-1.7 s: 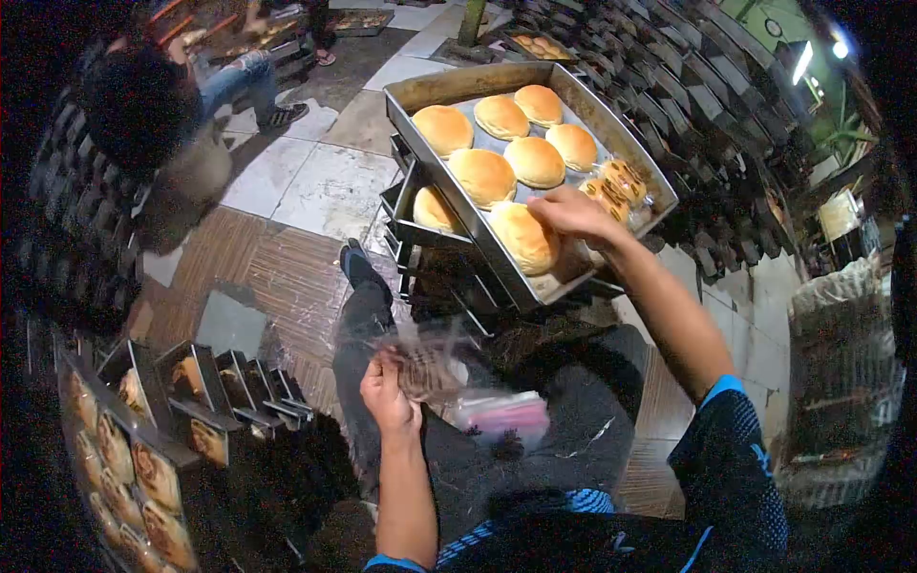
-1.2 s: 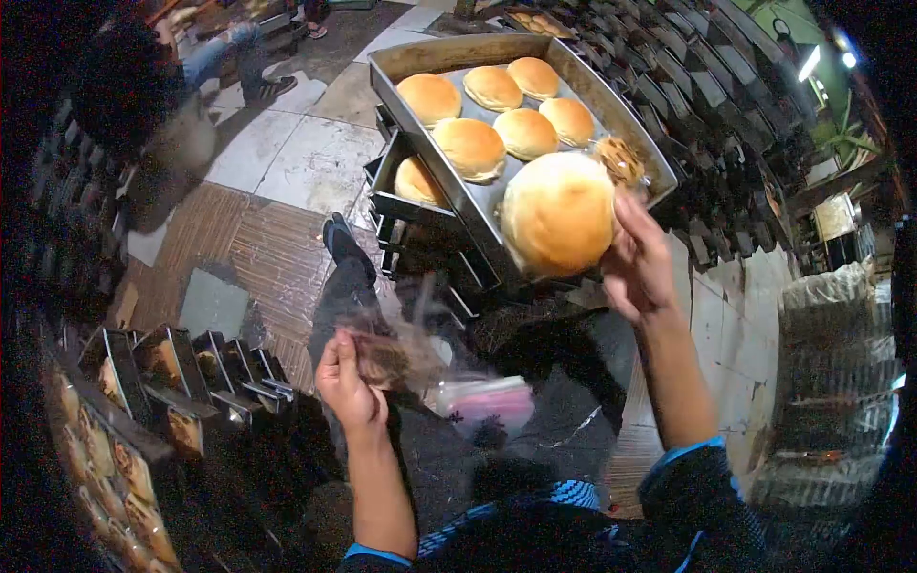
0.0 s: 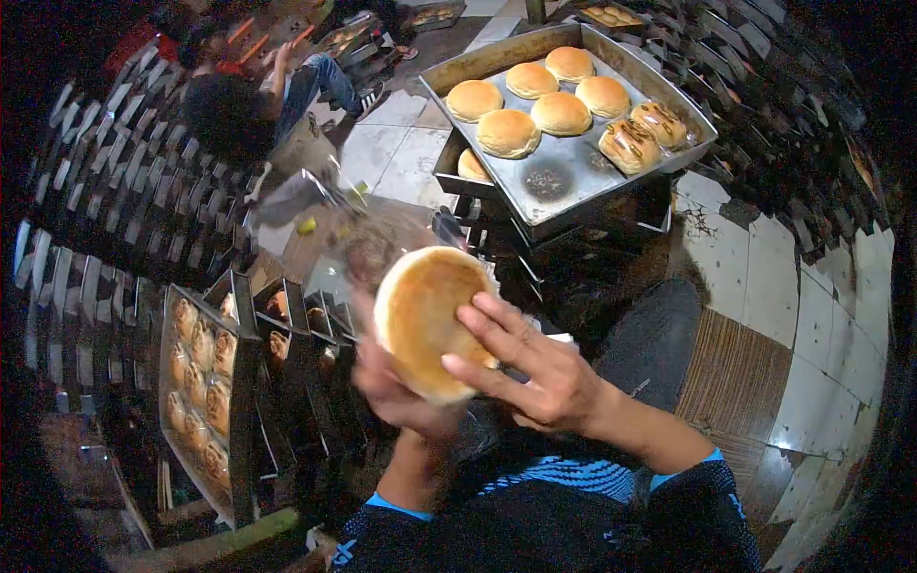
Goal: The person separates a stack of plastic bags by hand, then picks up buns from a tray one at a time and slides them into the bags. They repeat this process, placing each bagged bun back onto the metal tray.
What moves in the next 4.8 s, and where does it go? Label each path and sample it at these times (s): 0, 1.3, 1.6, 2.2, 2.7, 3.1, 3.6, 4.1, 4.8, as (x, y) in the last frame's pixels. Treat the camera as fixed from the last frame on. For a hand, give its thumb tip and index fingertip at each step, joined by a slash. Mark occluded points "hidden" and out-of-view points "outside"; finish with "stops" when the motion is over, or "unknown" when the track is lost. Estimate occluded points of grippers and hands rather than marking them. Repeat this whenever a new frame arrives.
round golden bun: (434, 322) (456, 284) (406, 286) (438, 323) (430, 295) (448, 355) (440, 320) (563, 172) (563, 172)
clear printed plastic bag: (351, 244) (458, 287) (412, 291) (443, 334) (433, 296) (450, 356) (441, 320) (563, 172) (563, 172)
stack of plastic bags: (521, 342) (521, 342) (521, 342) (521, 342) (521, 342) (521, 342) (532, 351) (541, 359) (530, 351)
left hand: (338, 343)/(396, 280) (406, 283)/(423, 265) (366, 286)/(403, 260) (376, 332)/(373, 330) (377, 298)/(377, 303) (391, 380)/(390, 384) (369, 346)/(370, 342) (518, 351)/(520, 335) (495, 321)/(500, 314)
right hand: (495, 376)/(452, 353) (450, 374)/(446, 362) (490, 393)/(487, 385) (452, 296)/(446, 288) (421, 254)/(427, 258) (474, 341)/(486, 349) (436, 330)/(434, 277) (567, 261)/(568, 258) (585, 285)/(584, 277)

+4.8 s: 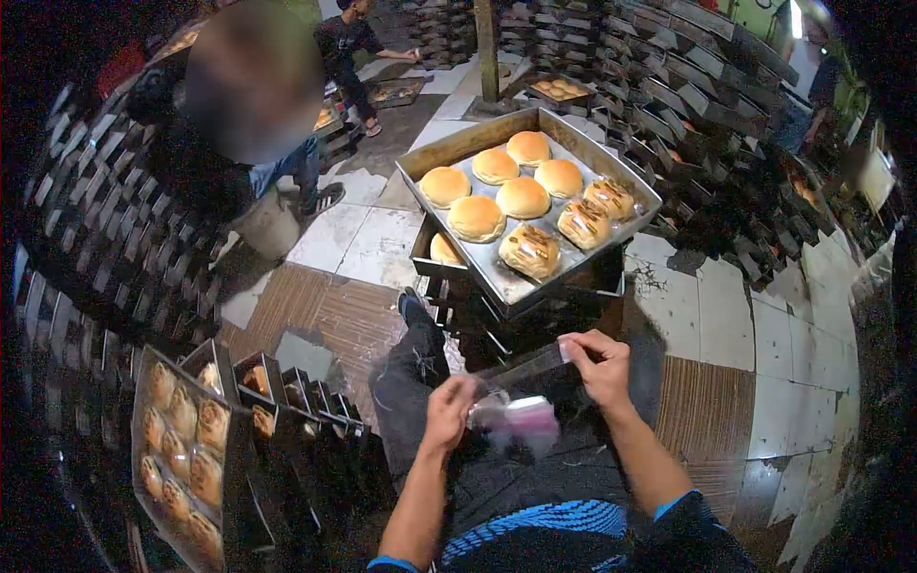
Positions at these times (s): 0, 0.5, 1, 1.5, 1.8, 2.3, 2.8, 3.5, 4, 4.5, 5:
round golden bun: (444, 185) (437, 185) (506, 155) (474, 355) (428, 381) (386, 356) (395, 369) (414, 400) (420, 409) (410, 402) (456, 173)
clear printed plastic bag: (516, 375) (439, 370) (439, 373) (400, 349) (369, 363) (388, 362) (402, 377) (418, 407) (423, 410) (411, 402) (456, 173)
left hand: (478, 390)/(482, 383) (392, 346)/(394, 349) (385, 350)/(390, 346) (375, 349)/(396, 331) (375, 431)/(403, 345) (358, 369)/(388, 334) (361, 372)/(396, 349) (375, 409)/(370, 402) (375, 422)/(377, 426) (353, 399)/(361, 403) (506, 413)/(507, 398)
right hand: (559, 349)/(558, 342) (425, 175)/(435, 176) (499, 128)/(494, 141) (493, 385)/(482, 343) (488, 426)/(453, 406) (487, 467)/(464, 454) (465, 418)/(463, 407) (435, 382)/(435, 375) (441, 379)/(451, 395) (416, 411)/(406, 375) (480, 209)/(487, 214)

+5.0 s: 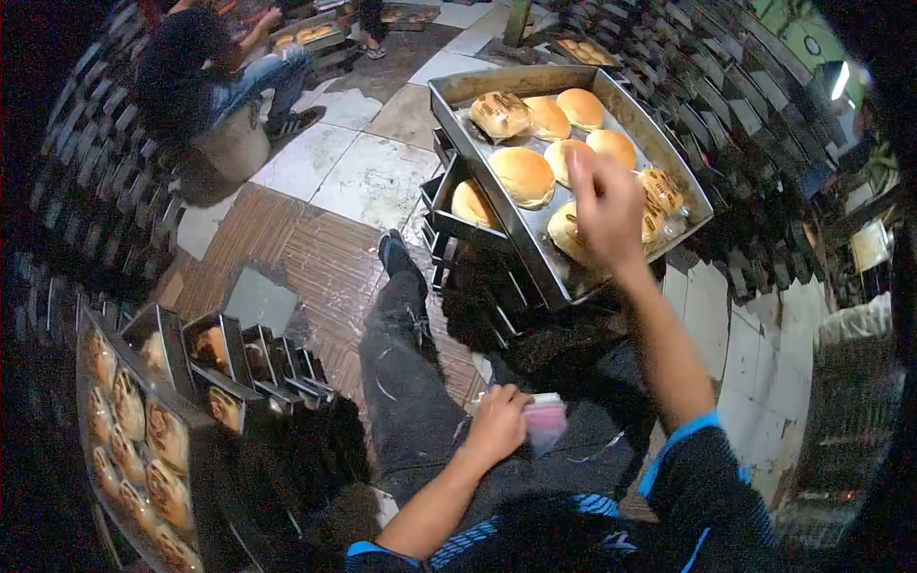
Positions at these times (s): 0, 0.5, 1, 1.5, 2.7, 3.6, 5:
round golden bun: (612, 148) (612, 148) (612, 148) (610, 153) (500, 383) (459, 360) (413, 370)
clear printed plastic bag: hidden hidden (546, 370) (469, 344) (424, 327) (447, 357) (414, 370)
left hand: (524, 415)/(528, 398) (523, 425)/(515, 413) (523, 389)/(525, 384) (424, 322)/(426, 325) (436, 417)/(470, 344) (424, 388)/(443, 347) (365, 376)/(367, 378)
right hand: (570, 178)/(574, 186) (538, 430)/(536, 413) (636, 367)/(636, 361) (616, 131)/(628, 139) (563, 450)/(566, 418) (505, 492)/(500, 478) (432, 337)/(439, 342)

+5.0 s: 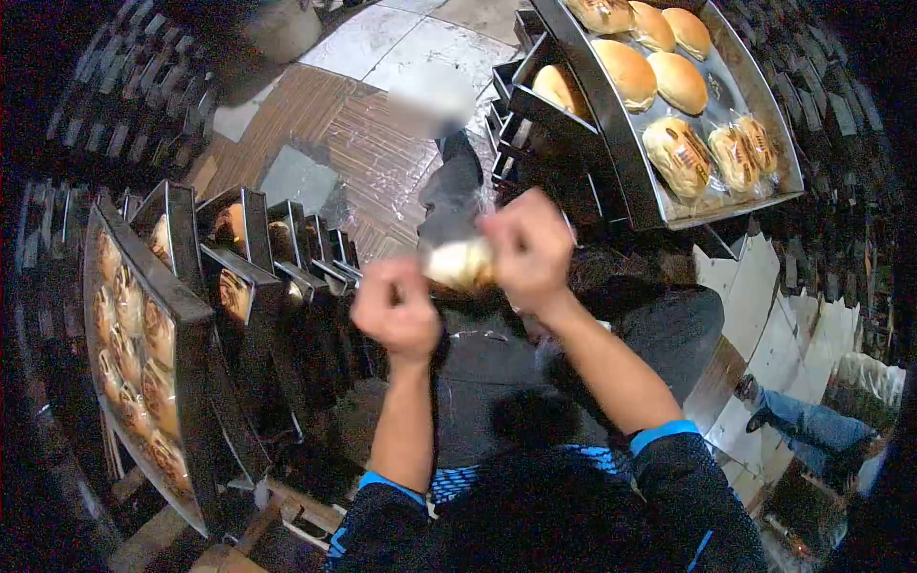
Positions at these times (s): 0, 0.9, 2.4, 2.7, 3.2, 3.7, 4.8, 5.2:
round golden bun: (460, 265) (571, 259) (730, 84) stops
round golden bun: (676, 82) (676, 82) (676, 82) (676, 82) (676, 82) (676, 82) (704, 179) (568, 329)
clear printed plastic bag: (460, 265) (561, 257) (730, 84) stops
clear printed plastic bag: hidden hidden (653, 335) (630, 249) (681, 308) (651, 296) (526, 206) (557, 282)
left hand: (402, 265)/(403, 268) (404, 294)/(409, 288) (573, 304)/(575, 296) (541, 233)/(542, 239) (562, 356)/(558, 284) (577, 269)/(570, 253) (462, 214)/(474, 216) (448, 341)/(551, 253)
right hand: (495, 228)/(502, 236) (655, 271)/(655, 200) (699, 322)/(700, 315) (695, 269)/(697, 261) (726, 314)/(729, 308) (701, 310)/(701, 301) (763, 201)/(737, 179) (602, 413)/(608, 397)

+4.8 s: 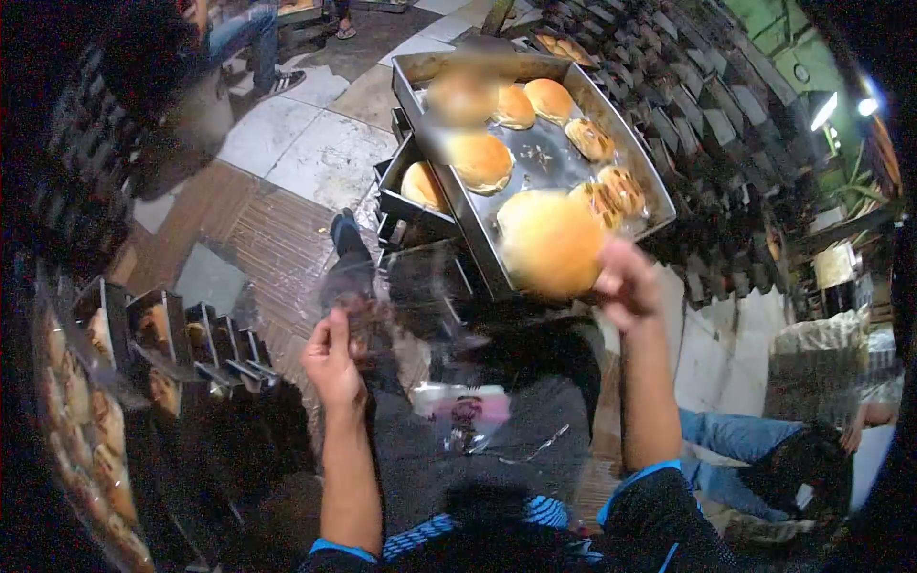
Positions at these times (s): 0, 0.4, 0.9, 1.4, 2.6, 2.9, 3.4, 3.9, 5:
round golden bun: (552, 242) (409, 384) (391, 346) (330, 347) (358, 364) (372, 435) (390, 389) (551, 146) (551, 146)
clear printed plastic bag: (390, 301) (316, 301) (374, 332) (328, 349) (360, 363) (372, 435) (390, 389) (551, 146) (551, 146)
stack of plastic bags: (461, 408) (461, 408) (461, 408) (461, 408) (461, 408) (461, 408) (474, 405) (487, 402) (465, 405)
left hand: (342, 313)/(353, 313) (321, 414)/(389, 341) (374, 403)/(397, 339) (282, 363)/(338, 320) (311, 371)/(312, 376) (334, 465)/(333, 467) (294, 406)/(285, 383) (473, 393)/(472, 385) (343, 322)/(346, 317)
right hand: (609, 245)/(583, 233) (477, 460)/(459, 444) (454, 472)/(434, 437) (477, 532)/(468, 522) (380, 323)/(391, 336) (413, 421)/(423, 430) (404, 408)/(404, 343) (534, 340)/(536, 325) (457, 151)/(477, 136)

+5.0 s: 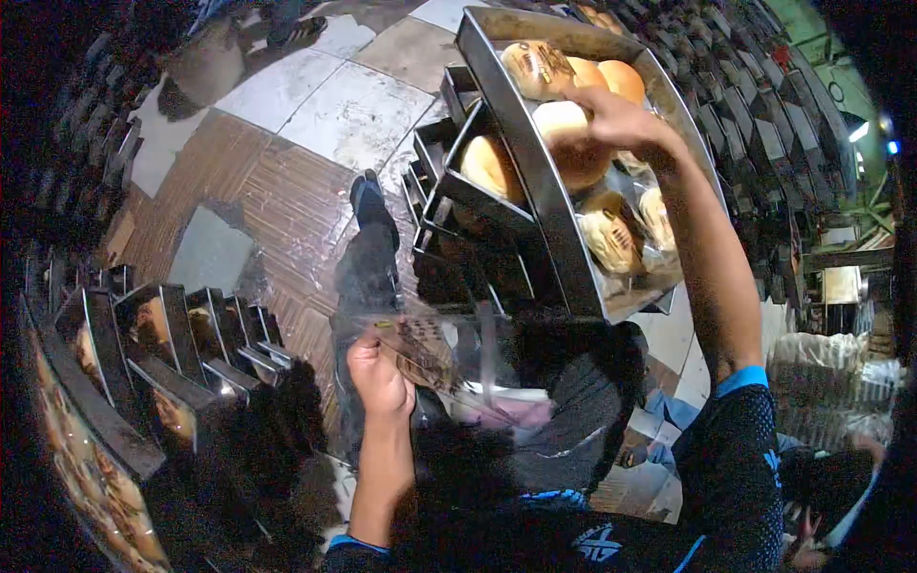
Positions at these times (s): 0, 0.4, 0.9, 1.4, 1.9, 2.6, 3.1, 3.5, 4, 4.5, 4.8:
round golden bun: (569, 140) (585, 364) (555, 535) (455, 439) (456, 413) (436, 463) (510, 493) (542, 508) (513, 493) (497, 501) (493, 495)
clear printed plastic bag: (427, 348) (488, 352) (490, 552) (458, 451) (478, 434) (437, 474) (500, 478) (475, 494) (444, 444) (411, 468) (399, 458)
left hand: (391, 329)/(395, 323) (438, 344)/(438, 335) outside/(510, 477) (393, 476)/(446, 391) (398, 438)/(464, 388) (380, 514)/(400, 395) (434, 519)/(466, 424) (408, 524)/(489, 455) (450, 545)/(492, 411) (454, 564)/(473, 413) (455, 555)/(465, 408)
right hand: (549, 138)/(564, 121) (626, 394)/(617, 351) (575, 543)/(570, 568) (535, 529)/(521, 521) (535, 478)/(542, 459) (583, 427)/(588, 413) (541, 522)/(558, 528) (554, 539)/(575, 543) (539, 534)/(558, 538) (570, 497)/(579, 480) (563, 492)/(574, 478)

